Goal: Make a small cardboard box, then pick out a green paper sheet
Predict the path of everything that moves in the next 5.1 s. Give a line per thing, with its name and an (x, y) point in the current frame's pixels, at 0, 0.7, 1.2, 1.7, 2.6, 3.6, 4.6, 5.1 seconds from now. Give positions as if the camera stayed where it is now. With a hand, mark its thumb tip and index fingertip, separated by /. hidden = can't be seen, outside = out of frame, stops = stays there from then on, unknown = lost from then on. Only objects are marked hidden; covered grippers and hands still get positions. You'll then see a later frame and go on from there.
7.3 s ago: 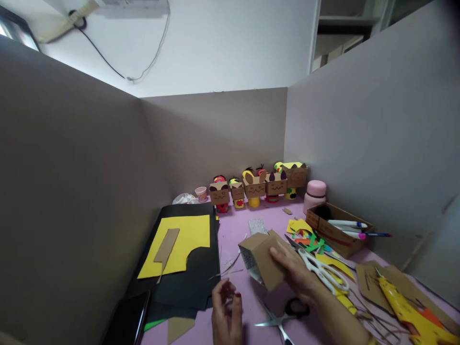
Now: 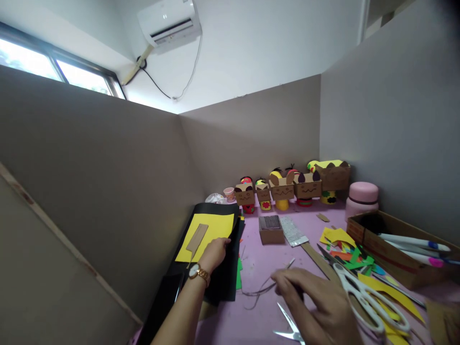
green paper sheet: (239, 274) (239, 274) (239, 274) (239, 274) (239, 274) (239, 274) (239, 274) (224, 266)
left hand: (232, 246)/(231, 242) (226, 243)/(228, 240) (231, 249)/(231, 243) (232, 256)/(238, 243) (232, 261)/(240, 244) (224, 246)/(223, 243) (233, 264)/(234, 244) (213, 255)/(225, 240)
right hand: (270, 282)/(267, 290) (255, 261)/(255, 246) (248, 247)/(248, 241) (236, 251)/(236, 253) (240, 254)/(240, 255) (238, 258)/(238, 258) (233, 252)/(233, 252) (235, 261)/(235, 265)

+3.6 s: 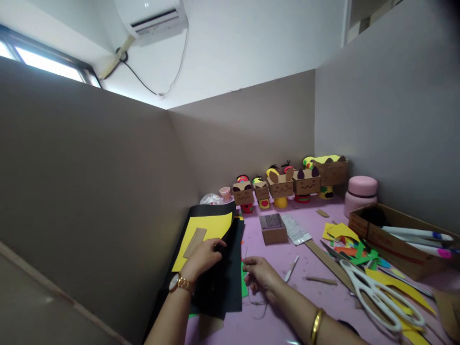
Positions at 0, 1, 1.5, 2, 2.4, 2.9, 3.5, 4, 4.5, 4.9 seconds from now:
green paper sheet: (244, 284) (244, 284) (229, 274) (229, 270) (214, 267) (219, 268) (221, 276) (218, 278) (215, 280) (213, 281)
yellow paper sheet: (241, 219) (241, 219) (241, 219) (241, 219) (231, 256) (233, 253) (233, 248) (234, 253) (233, 255) (231, 256)
left hand: (226, 251)/(225, 247) (237, 270)/(236, 247) (215, 262)/(226, 244) (231, 253)/(229, 244) (211, 251)/(221, 239) (217, 255)/(228, 242) (223, 254)/(229, 241) (222, 258)/(230, 242) (229, 255)/(229, 249) (219, 258)/(225, 246)

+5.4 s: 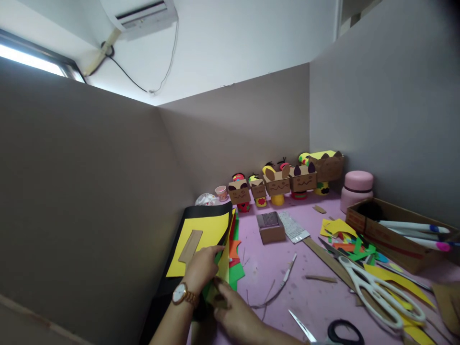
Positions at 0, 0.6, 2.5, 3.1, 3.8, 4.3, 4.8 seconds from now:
left hand: (213, 267)/(223, 248) (207, 270)/(222, 247) (209, 264)/(223, 248) (210, 270)/(220, 249) (227, 265)/(226, 252) (232, 272)/(227, 253) (223, 266)/(225, 249)
right hand: (216, 315)/(205, 280) (221, 276)/(220, 279) (216, 288)/(217, 290) (220, 279)/(221, 284) (221, 277)/(222, 283) (219, 280)/(219, 286) (212, 289)/(210, 286)

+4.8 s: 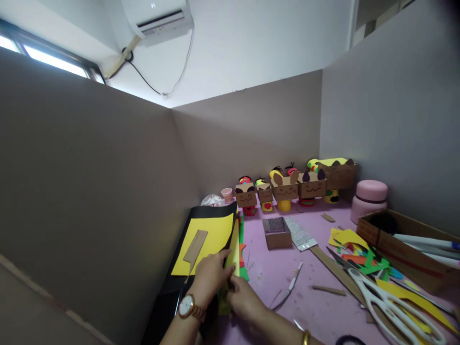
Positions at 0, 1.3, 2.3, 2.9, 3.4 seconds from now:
yellow paper sheet: (234, 259) (213, 271) (217, 277) (227, 296) (221, 279)
red paper sheet: (235, 231) (235, 231) (235, 231) (233, 243) (231, 254)
green paper sheet: (243, 272) (243, 272) (243, 272) (237, 254) (233, 273)
left hand: (228, 267)/(230, 250) (205, 266)/(218, 244) (214, 270)/(226, 249) (230, 273)/(233, 251) (220, 271)/(232, 251)
right hand: (216, 290)/(214, 287) (230, 274)/(231, 253) (242, 255)/(242, 254) (231, 266)/(229, 266) (229, 271)/(230, 273)

